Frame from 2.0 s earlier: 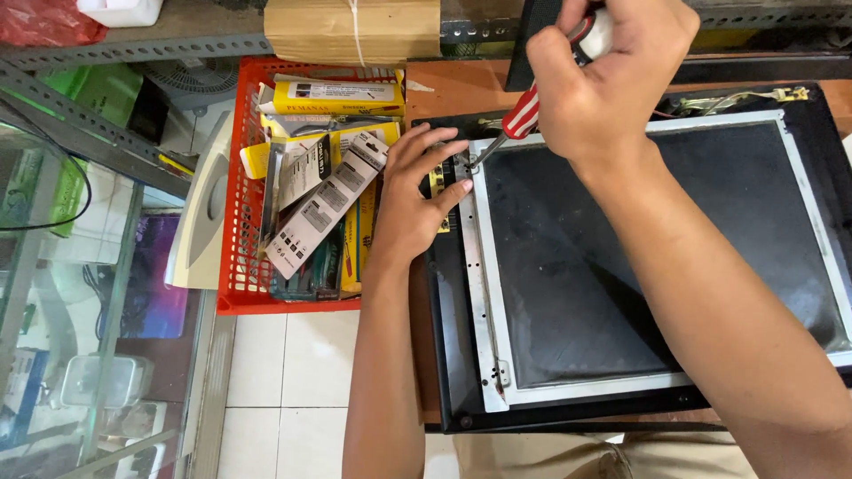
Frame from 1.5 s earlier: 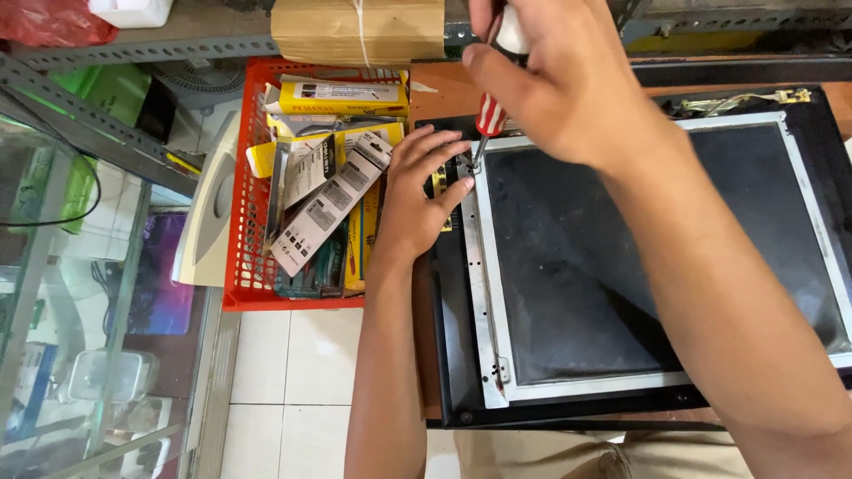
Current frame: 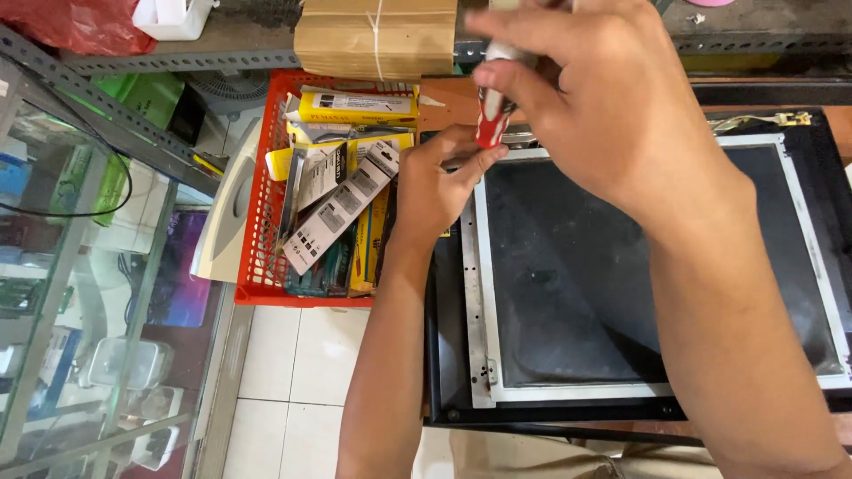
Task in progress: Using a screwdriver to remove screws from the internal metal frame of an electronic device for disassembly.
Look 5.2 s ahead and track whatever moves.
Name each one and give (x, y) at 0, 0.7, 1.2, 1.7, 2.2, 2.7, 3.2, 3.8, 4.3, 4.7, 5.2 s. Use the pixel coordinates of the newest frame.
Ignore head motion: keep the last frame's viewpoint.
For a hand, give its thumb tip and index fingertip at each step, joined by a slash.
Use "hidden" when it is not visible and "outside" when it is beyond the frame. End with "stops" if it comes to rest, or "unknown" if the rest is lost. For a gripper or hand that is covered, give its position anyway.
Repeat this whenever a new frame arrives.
screwdriver with stars-and-stripes handle: (494, 117) (511, 133) (496, 118) (492, 112) (495, 108) (494, 109) (515, 128) (512, 127) (529, 115) (558, 105) (582, 119)
left hand: (502, 153)/(492, 138) (506, 159)/(505, 123) (504, 148)/(495, 112) (496, 146)/(493, 125) (500, 152)/(495, 134) (500, 148)/(491, 131) (518, 162)/(494, 155) (456, 173)/(474, 170) (469, 177)/(475, 169) (465, 173)/(476, 171) (473, 172)/(477, 171)
right hand: (485, 72)/(470, 11) (513, 89)/(516, 76) (513, 83)/(558, 90) (516, 68)/(488, 37) (497, 29)/(507, 26) (518, 47)/(499, 46) (491, 79)/(537, 57) (503, 95)/(517, 65) (554, 106)/(546, 53) (592, 97)/(596, 39) (609, 109)/(618, 63)

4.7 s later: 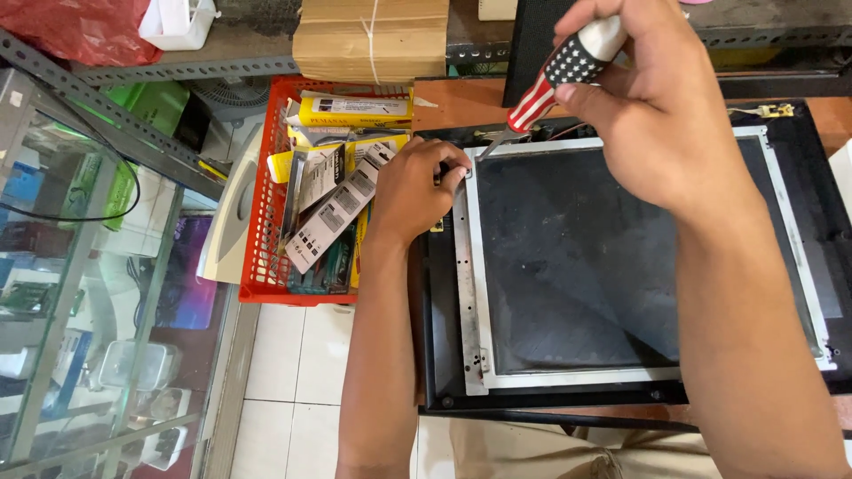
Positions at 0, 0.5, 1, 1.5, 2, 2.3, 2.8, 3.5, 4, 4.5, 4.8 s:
screwdriver with stars-and-stripes handle: (535, 104) (559, 116) (580, 122) (584, 123) (581, 125) (582, 123) (584, 124) (593, 121) (562, 115) (534, 128) (530, 130)
left hand: (457, 172)/(467, 170) (465, 171)/(469, 170) (456, 179)/(468, 170) (468, 175)/(460, 176) (480, 168)/(459, 174) (477, 170)/(462, 172) (448, 169)/(456, 161) (456, 169)/(451, 166) (455, 174)/(450, 167) stops
right hand: (567, 96)/(566, 41) (585, 107)/(589, 62) (609, 115)/(622, 69) (603, 120)/(618, 73) (604, 122)/(616, 77) (605, 123)/(620, 77) (606, 120)/(624, 74) (615, 116)/(635, 71) (577, 112)/(605, 68) (556, 130)/(560, 91) (552, 132)/(553, 93)

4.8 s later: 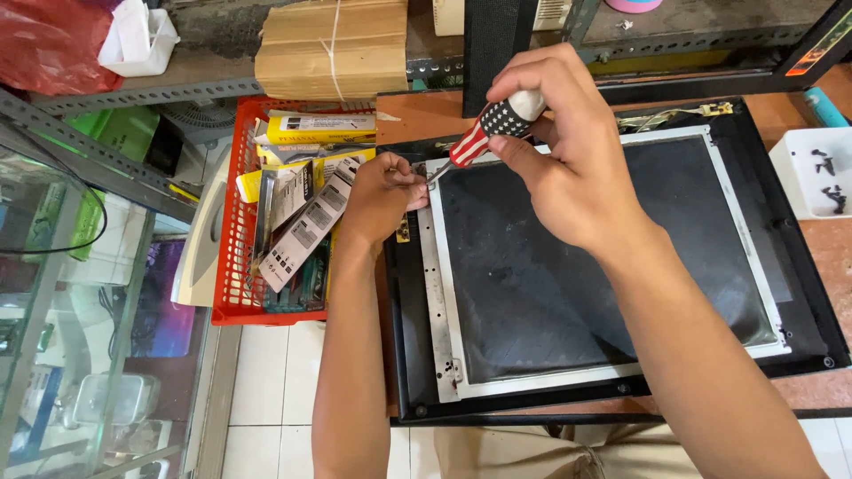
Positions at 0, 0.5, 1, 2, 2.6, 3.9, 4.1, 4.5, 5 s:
screwdriver with stars-and-stripes handle: (477, 138) (496, 130) (509, 137) (496, 145) stops
left hand: (420, 185)/(412, 178) (423, 185)/(436, 179) (434, 184)/(435, 182) (426, 187)/(422, 179) (422, 184)/(418, 178) (410, 185)/(433, 181) (409, 184)/(433, 181) (409, 182)/(434, 181) (403, 170)/(431, 179)
right hand: (499, 139)/(493, 103) (518, 128)/(522, 87) (531, 134)/(539, 97) (513, 143)/(525, 112) (518, 145)/(530, 114) stops

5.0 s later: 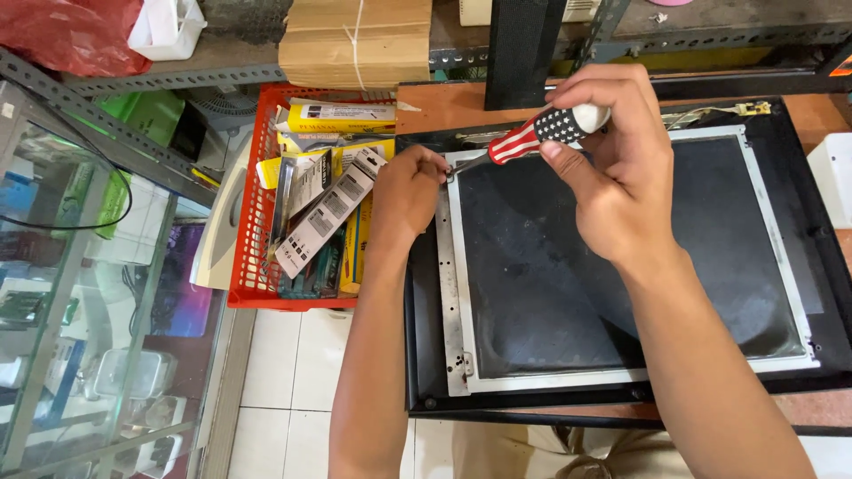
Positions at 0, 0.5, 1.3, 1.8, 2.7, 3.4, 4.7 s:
screwdriver with stars-and-stripes handle: (519, 141) (520, 139) (466, 128) (444, 123) (460, 98) (492, 91) (471, 111)
left hand: (420, 162)/(448, 172) (425, 162)/(448, 171) (425, 166)/(446, 169) (432, 168)/(446, 172) (450, 178)/(453, 167) (448, 174)/(453, 171) (423, 162)/(443, 165)
right hand: (546, 138)/(560, 106) (548, 137)/(564, 103) (466, 124)/(453, 61) (445, 95)/(423, 42) (465, 47)/(469, 32) (502, 47)/(513, 40) (481, 80)/(479, 28)

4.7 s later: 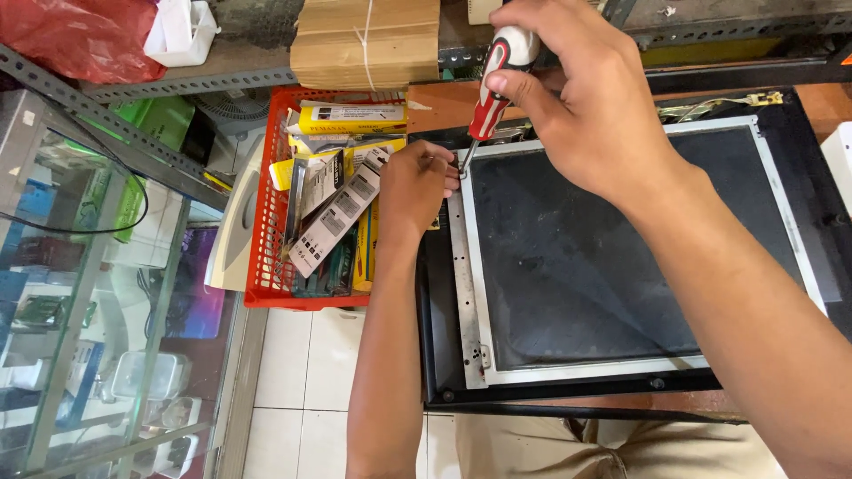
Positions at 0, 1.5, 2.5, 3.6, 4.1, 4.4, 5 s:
left hand: (437, 160)/(456, 162) (452, 173)/(455, 164) (451, 180)/(456, 165) stops
right hand: (498, 75)/(497, 25) (484, 86)/(470, 44) (481, 89)/(479, 41) (477, 81)/(477, 33) stops

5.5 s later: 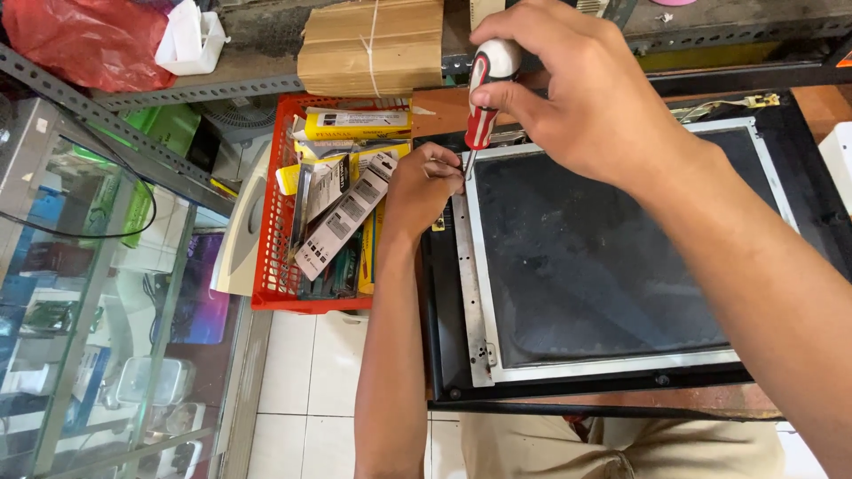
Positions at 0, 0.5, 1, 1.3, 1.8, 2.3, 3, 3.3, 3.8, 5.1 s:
screwdriver with stars-and-stripes handle: (482, 116) (484, 110) (485, 110) (481, 111) (470, 121) (469, 109) (526, 64) (535, 71) (538, 85) (635, 131)
left hand: (456, 182)/(460, 168) (456, 179)/(461, 167) (457, 182)/(462, 167) (458, 180)/(462, 168) (458, 179)/(463, 168) (458, 179)/(463, 167) (466, 176)/(469, 170) (467, 174)/(468, 171) stops
right hand: (482, 90)/(477, 46) (481, 82)/(482, 36) (484, 82)/(482, 39) (483, 82)/(470, 39) (477, 96)/(440, 63) (480, 76)/(455, 31) (573, 7)/outside (579, 21)/outside (582, 43)/(577, 5) (693, 95)/(704, 56)

